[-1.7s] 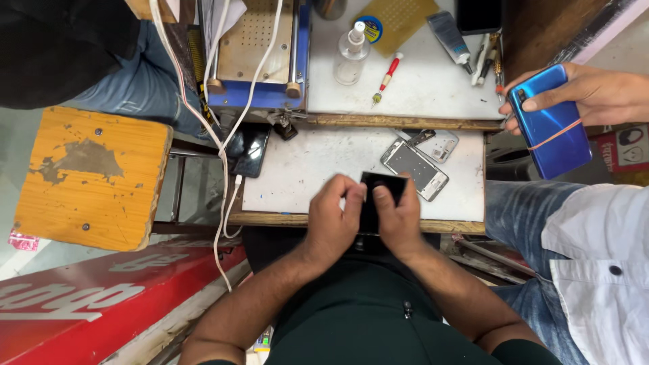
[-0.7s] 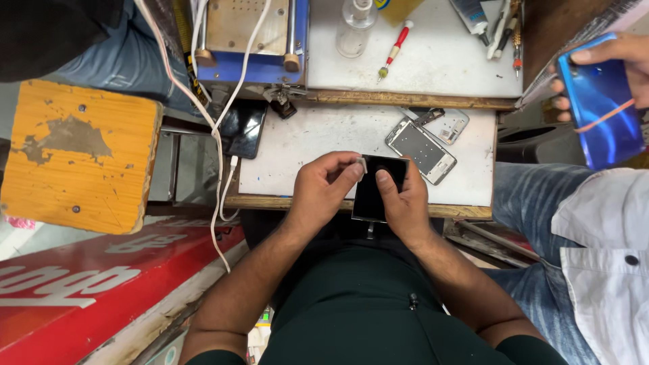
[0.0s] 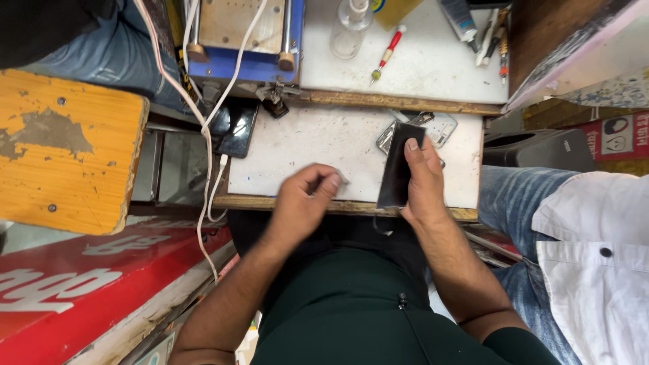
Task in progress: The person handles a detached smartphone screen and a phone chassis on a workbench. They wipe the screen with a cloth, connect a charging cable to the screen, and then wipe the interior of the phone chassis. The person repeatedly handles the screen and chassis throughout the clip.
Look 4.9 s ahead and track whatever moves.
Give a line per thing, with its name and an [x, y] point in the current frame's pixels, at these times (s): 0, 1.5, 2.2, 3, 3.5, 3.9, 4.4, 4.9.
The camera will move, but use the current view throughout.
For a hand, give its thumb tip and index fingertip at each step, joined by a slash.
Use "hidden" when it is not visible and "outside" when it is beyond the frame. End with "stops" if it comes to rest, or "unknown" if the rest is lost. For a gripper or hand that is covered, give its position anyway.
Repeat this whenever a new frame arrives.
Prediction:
black smartphone screen with flex cable: [401, 166] [358, 154] [357, 170] [354, 169] [356, 177] [361, 183] [361, 205] [357, 210]
small grey-white wiping cloth: [341, 179] [303, 148] stops
left hand: [339, 182]/[343, 180] [344, 182]/[347, 174] [348, 193]/[349, 181] [355, 195]/[350, 179] [360, 202]/[356, 185] [364, 211]/[361, 192] [365, 221]/[364, 198] [362, 220]/[365, 198]
right hand: [412, 143]/[402, 138] [369, 179]/[365, 171] [374, 183]/[373, 152] [370, 185]/[364, 170] [380, 177]/[370, 177] [388, 177]/[379, 180] [383, 193]/[377, 170] [385, 195]/[377, 176]

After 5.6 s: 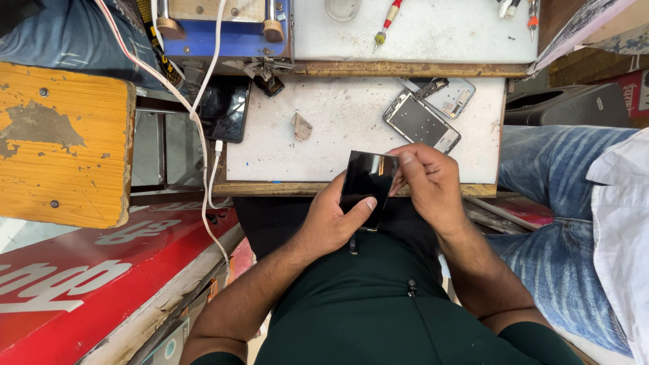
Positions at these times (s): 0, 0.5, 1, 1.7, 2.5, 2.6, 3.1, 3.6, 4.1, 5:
black smartphone screen with flex cable: [367, 190] [364, 187] [359, 185] [362, 186] [335, 153] [342, 157] stops
small grey-white wiping cloth: [301, 127] [301, 127] [301, 127] [301, 127] [302, 125] [296, 124] [311, 38] outside outside [323, 156]
left hand: [372, 203]/[371, 173] [368, 199]/[369, 171] [363, 195]/[366, 170] [365, 196]/[368, 170] [302, 120]/[294, 119] [298, 119]/[292, 116] [321, 75]/[312, 57] outside outside [318, 152]/[320, 141]
right hand: [402, 158]/[386, 156] [397, 162]/[381, 149] [387, 166]/[376, 150] [388, 154]/[374, 149] [368, 114]/[375, 80] [369, 113]/[380, 76] [369, 45]/outside [326, 4]/outside outside [396, 110]/[396, 90]

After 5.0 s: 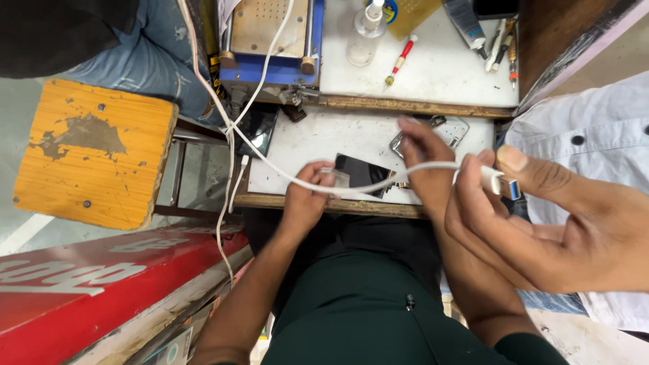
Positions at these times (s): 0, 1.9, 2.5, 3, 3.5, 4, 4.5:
left hand: [330, 177]/[332, 169] [352, 168]/[358, 158] [369, 178]/[371, 174] [368, 183]/[372, 174] [351, 182]/[356, 173] [357, 180]/[364, 172] [368, 189]/[376, 179]
right hand: [401, 143]/[401, 126] [390, 185]/[385, 172] [395, 203]/[388, 197] [398, 204]/[392, 199] [484, 171]/[484, 169] [523, 197]/[537, 187] [434, 270]/[437, 270]

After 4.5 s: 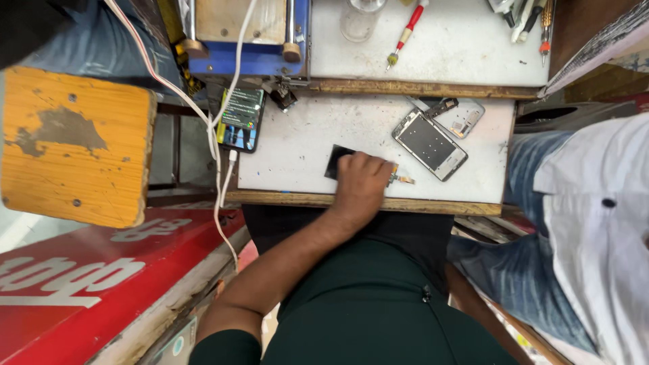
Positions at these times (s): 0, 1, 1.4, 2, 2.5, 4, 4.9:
left hand: [370, 173]/[379, 162] [350, 195]/[359, 188] [349, 195]/[356, 188] [346, 187]/[353, 183] [350, 190]/[354, 186] [341, 181]/[348, 179] [352, 182]/[346, 184]
right hand: [438, 251]/[441, 250] [394, 181]/[393, 173] stops

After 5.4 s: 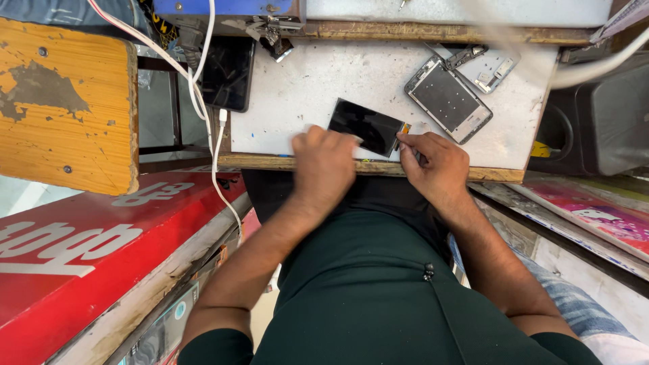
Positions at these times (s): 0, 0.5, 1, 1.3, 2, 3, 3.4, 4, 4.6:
black smartphone screen with flex cable: [366, 128] [365, 125] [366, 127] [368, 128] [315, 102] stops
small grey-white wiping cloth: [357, 140] [343, 123] [330, 107] [330, 107] hidden hidden [257, 88] stops
silver phone chassis with dark grey inner plate: [448, 99] [448, 99] [448, 99] [448, 99] [405, 124] [397, 121] [395, 128] [394, 143] [396, 141]
left hand: [353, 144]/[354, 142] [368, 131]/[372, 122] [326, 110]/[329, 103] [324, 125]/[328, 89] [255, 96]/[246, 68] [257, 19]/[246, 20] [341, 126]/[344, 115] [375, 110]/[373, 103] [386, 119]/[385, 115]
right hand: [405, 145]/[401, 137] [407, 144]/[405, 132] [416, 140]/[415, 131] [445, 136]/[445, 125] [426, 159]/[435, 119] [440, 131]/[448, 107] [410, 161]/[428, 119] [393, 180]/[422, 155] [394, 177]/[425, 164]

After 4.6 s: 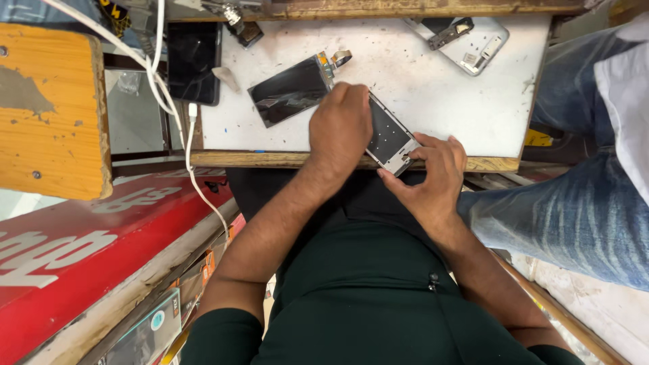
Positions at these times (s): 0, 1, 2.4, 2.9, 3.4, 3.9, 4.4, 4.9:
silver phone chassis with dark grey inner plate: [383, 132] [380, 130] [382, 129] [391, 121] [388, 126] [380, 121] stops
left hand: [371, 109]/[370, 105] [378, 116]/[381, 109] [365, 95]/[363, 93] [357, 91]/[356, 85] [356, 92]/[354, 87] [413, 136]/[410, 129] [417, 141]/[412, 134] [417, 143]/[415, 136]
right hand: [384, 172]/[415, 155] [387, 170]/[415, 159] [382, 169]/[419, 153] [424, 151]/[444, 109] [412, 148]/[418, 114] [404, 156]/[422, 117] [406, 154]/[420, 119] [404, 159]/[421, 117]

